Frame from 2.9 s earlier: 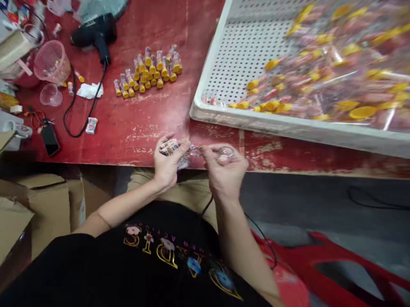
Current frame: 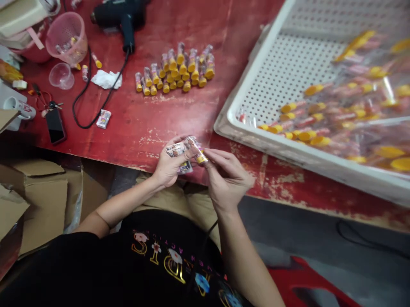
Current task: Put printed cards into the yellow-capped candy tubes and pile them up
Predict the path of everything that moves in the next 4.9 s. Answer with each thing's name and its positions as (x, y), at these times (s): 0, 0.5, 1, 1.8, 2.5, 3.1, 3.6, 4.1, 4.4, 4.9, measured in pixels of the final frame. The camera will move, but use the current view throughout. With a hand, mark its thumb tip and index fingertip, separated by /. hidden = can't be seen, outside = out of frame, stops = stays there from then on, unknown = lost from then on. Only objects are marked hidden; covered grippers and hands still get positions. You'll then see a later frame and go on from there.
stack of printed cards: (179, 155) (134, 143) (165, 138) (182, 155) (178, 157) (186, 163) (184, 167) (163, 147) (145, 144) (158, 137)
yellow-capped candy tube: hidden hidden hidden (214, 164) (229, 167) (218, 171) (210, 160) (180, 129) (180, 54) hidden
left hand: (200, 146)/(188, 136) (142, 132)/(136, 129) (175, 125)/(166, 124) (206, 149)/(189, 140) (197, 143)/(190, 137) (212, 155)/(196, 145) (211, 162)/(198, 147) (170, 132)/(167, 128) (150, 133)/(145, 129) (168, 123)/(159, 123)
right hand: (204, 161)/(205, 153) (177, 71)/(168, 66) (276, 59)/(279, 65) (199, 161)/(204, 159) (220, 171)/(223, 152) (211, 185)/(232, 163) (217, 174)/(220, 163) (186, 131)/(186, 124) (170, 68)/(162, 66) (262, 33)/(267, 46)

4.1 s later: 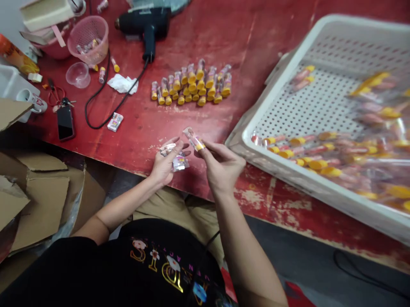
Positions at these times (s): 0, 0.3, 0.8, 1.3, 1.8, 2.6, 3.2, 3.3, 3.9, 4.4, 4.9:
stack of printed cards: (174, 156) (155, 150) (170, 146) (182, 151) (183, 158) (192, 169) (196, 172) (199, 173) (179, 161) (130, 149) (180, 145)
yellow-capped candy tube: (194, 140) (200, 65) hidden hidden hidden hidden hidden hidden hidden hidden hidden
yellow-capped candy tube: hidden hidden (294, 83) (227, 160) (254, 174) (256, 197) (237, 197) (230, 194) (196, 159) (144, 85) (149, 84)
left hand: (184, 142)/(179, 137) (162, 140)/(156, 135) (183, 133)/(172, 131) (206, 141)/(187, 135) (205, 145)/(190, 148) (217, 158)/(201, 160) (222, 167)/(207, 162) (227, 175)/(212, 162) (202, 157)/(188, 146) (136, 140)/(130, 136) (195, 133)/(183, 131)
right hand: (201, 143)/(201, 137) (188, 77)/(181, 75) (287, 55)/(290, 68) (199, 153)/(203, 154) (263, 171)/(249, 162) (260, 198)/(270, 193) (240, 213)/(248, 199) (224, 212)/(240, 194) (203, 169)/(207, 163) (151, 89)/(147, 92) (308, 61)/(319, 64)

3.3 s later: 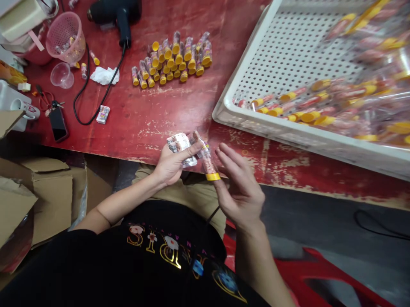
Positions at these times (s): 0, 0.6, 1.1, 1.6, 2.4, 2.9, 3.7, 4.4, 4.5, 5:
stack of printed cards: (181, 147) (162, 139) (120, 139) (163, 125) (170, 138) (178, 144) (178, 144) (176, 144) (176, 144) (183, 147)
yellow-capped candy tube: (207, 158) (174, 133) (124, 75) (128, 73) stops
yellow-capped candy tube: hidden hidden hidden hidden (224, 131) (224, 152) (226, 159) (232, 167) (231, 165) (225, 161)
left hand: (205, 142)/(193, 133) (180, 130)/(170, 124) (123, 129)/(118, 126) (174, 109)/(166, 112) (186, 119)/(172, 128) (194, 122)/(184, 134) (193, 120)/(183, 137) (193, 128)/(181, 132) (193, 128)/(181, 133) (203, 136)/(191, 133)
right hand: (209, 178)/(218, 157) (185, 142)/(187, 135) (132, 78)/(128, 81) (279, 13)/(290, 12) (218, 131)/(213, 127) (220, 157)/(233, 147) (239, 168)/(233, 158) (249, 171)/(236, 158) (249, 170)/(239, 158) (234, 169)/(231, 161)

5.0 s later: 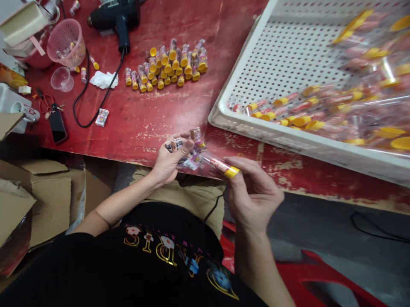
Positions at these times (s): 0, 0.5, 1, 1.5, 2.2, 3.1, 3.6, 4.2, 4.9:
stack of printed cards: (179, 150) (185, 156) (183, 159) (186, 163) (165, 152) (165, 135) (168, 140) (176, 149) (181, 155)
yellow-capped candy tube: (220, 165) (218, 165) (202, 162) (209, 156) (163, 119) hidden hidden hidden hidden
yellow-capped candy tube: hidden hidden hidden hidden hidden (275, 85) (218, 142) (238, 152) (206, 153)
left hand: (198, 140)/(188, 136) (206, 144)/(197, 146) (201, 145)/(195, 140) (212, 154)/(204, 146) (168, 135)/(168, 135) (170, 122)/(165, 122) (183, 125)/(173, 125) (188, 133)/(182, 135) (204, 142)/(192, 139)
right hand: (228, 172)/(225, 164) (223, 179)/(227, 168) (206, 181)/(208, 162) (213, 173)/(221, 154) (170, 122)/(167, 116) (249, 97)/(255, 92) (191, 136)/(191, 143) (230, 153)/(229, 144) (212, 174)/(219, 151)

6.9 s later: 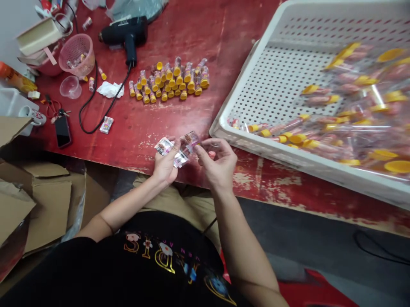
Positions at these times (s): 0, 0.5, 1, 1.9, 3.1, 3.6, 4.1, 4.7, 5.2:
stack of printed cards: (170, 151) (172, 152) (178, 155) (184, 159) (144, 145) (165, 140) (167, 149) (175, 157) (179, 158)
yellow-capped candy tube: (211, 153) (223, 160) (206, 161) (208, 163) hidden hidden hidden hidden hidden
yellow-capped candy tube: hidden hidden hidden hidden hidden (263, 97) (202, 152) (224, 157) (209, 170)
left hand: (184, 138)/(176, 138) (187, 139)/(178, 139) (199, 148)/(188, 143) (206, 157)/(196, 151) (150, 137)/(146, 134) (179, 129)/(170, 130) (184, 136)/(171, 140) (194, 147)/(186, 149) (202, 155)/(192, 151)
right hand: (191, 146)/(197, 146) (211, 159)/(217, 143) (213, 173)/(213, 154) (209, 175)/(217, 159) (219, 66)/(214, 62) (228, 112)/(244, 106) (193, 145)/(193, 151) (221, 161)/(243, 146) (215, 185)/(219, 170)

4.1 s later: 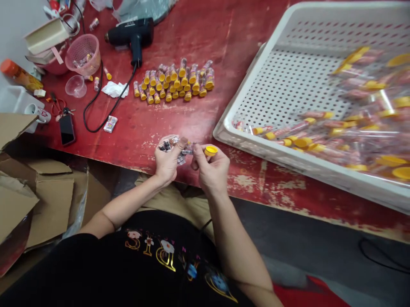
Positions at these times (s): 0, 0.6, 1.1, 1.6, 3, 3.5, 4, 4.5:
stack of printed cards: (172, 148) (180, 157) (184, 158) (184, 161) (180, 138) (180, 148) (180, 153) (189, 154)
yellow-capped candy tube: (208, 153) (230, 158) (214, 171) (199, 154) hidden hidden hidden hidden
yellow-capped candy tube: hidden hidden hidden hidden (254, 124) (220, 153) (216, 165) (224, 160)
left hand: (190, 136)/(176, 140) (200, 147)/(191, 149) (208, 155)/(198, 151) (209, 162)/(197, 147) (193, 128)/(187, 130) (193, 135)/(182, 134) (194, 134)/(186, 147) (209, 139)/(196, 144)
right hand: (199, 145)/(198, 151) (227, 162)/(250, 147) (220, 186)/(225, 170) (205, 165)/(209, 159) (228, 124)/(238, 124) (205, 143)/(204, 140) (207, 171)/(214, 161) (223, 174)/(234, 157)

